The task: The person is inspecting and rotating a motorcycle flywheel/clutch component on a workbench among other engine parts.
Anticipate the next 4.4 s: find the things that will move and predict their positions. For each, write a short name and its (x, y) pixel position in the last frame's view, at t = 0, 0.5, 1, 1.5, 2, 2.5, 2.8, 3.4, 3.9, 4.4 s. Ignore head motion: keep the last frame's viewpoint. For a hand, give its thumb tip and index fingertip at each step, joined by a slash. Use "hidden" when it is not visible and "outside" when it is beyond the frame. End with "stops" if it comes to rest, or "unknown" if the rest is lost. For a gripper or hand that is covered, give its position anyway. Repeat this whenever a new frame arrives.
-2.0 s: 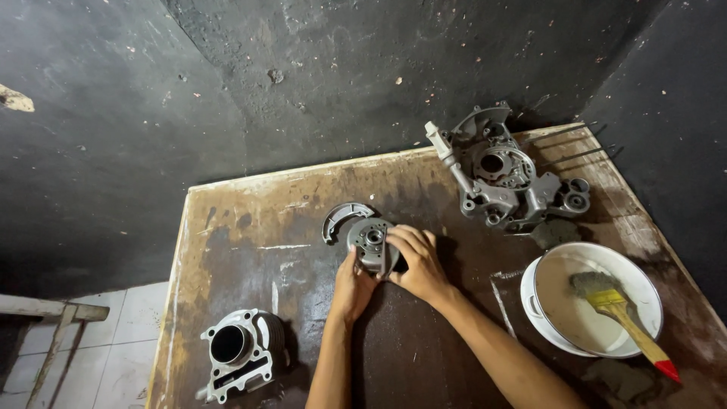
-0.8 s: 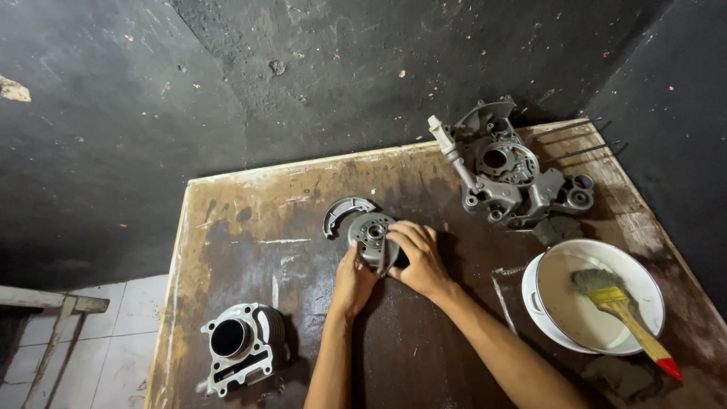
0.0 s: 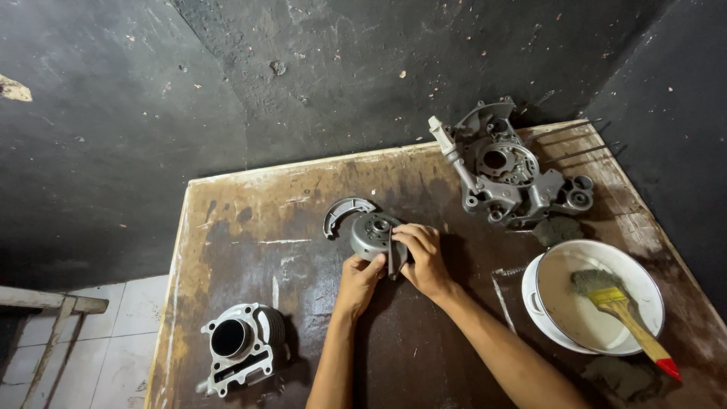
left hand: (381, 256)/(386, 255) (376, 251)/(381, 247) (381, 258)/(384, 251) (375, 250)/(380, 244) (381, 254)/(382, 244) (380, 253)/(380, 244) (352, 241)/(380, 245) (350, 238)/(375, 239) stops

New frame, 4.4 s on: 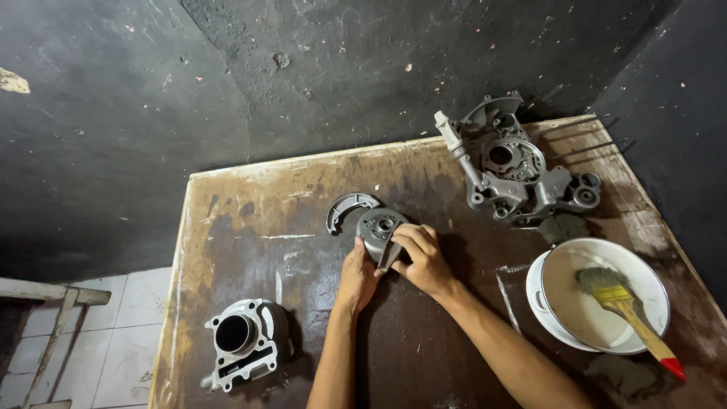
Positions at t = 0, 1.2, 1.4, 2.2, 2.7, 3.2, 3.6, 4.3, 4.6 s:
folded grey sandpaper strip: (387, 254) (390, 255) (397, 249) (393, 250) (390, 254) (397, 242) (394, 250) (388, 254) (387, 256)
right hand: (393, 258)/(394, 237) (386, 262)/(394, 240) (391, 265)/(398, 232) (390, 263)/(397, 235) (387, 264)/(394, 239) (389, 264)/(401, 224) (391, 263)/(397, 236) (391, 264)/(393, 239) (391, 262)/(392, 240)

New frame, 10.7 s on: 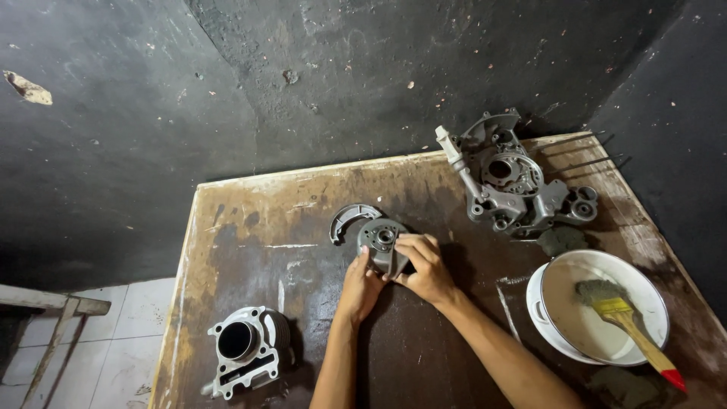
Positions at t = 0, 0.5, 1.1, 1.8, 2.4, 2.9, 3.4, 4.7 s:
folded grey sandpaper strip: (398, 261) (399, 256) (393, 259) (398, 245) (392, 257) (394, 261) (396, 244) (397, 254)
right hand: (383, 276)/(395, 246) (387, 276)/(397, 241) (389, 271)/(395, 243) (388, 274)/(400, 232) (391, 272)/(395, 241) (391, 273)/(394, 244) (387, 273)/(400, 231) (390, 271)/(397, 240)

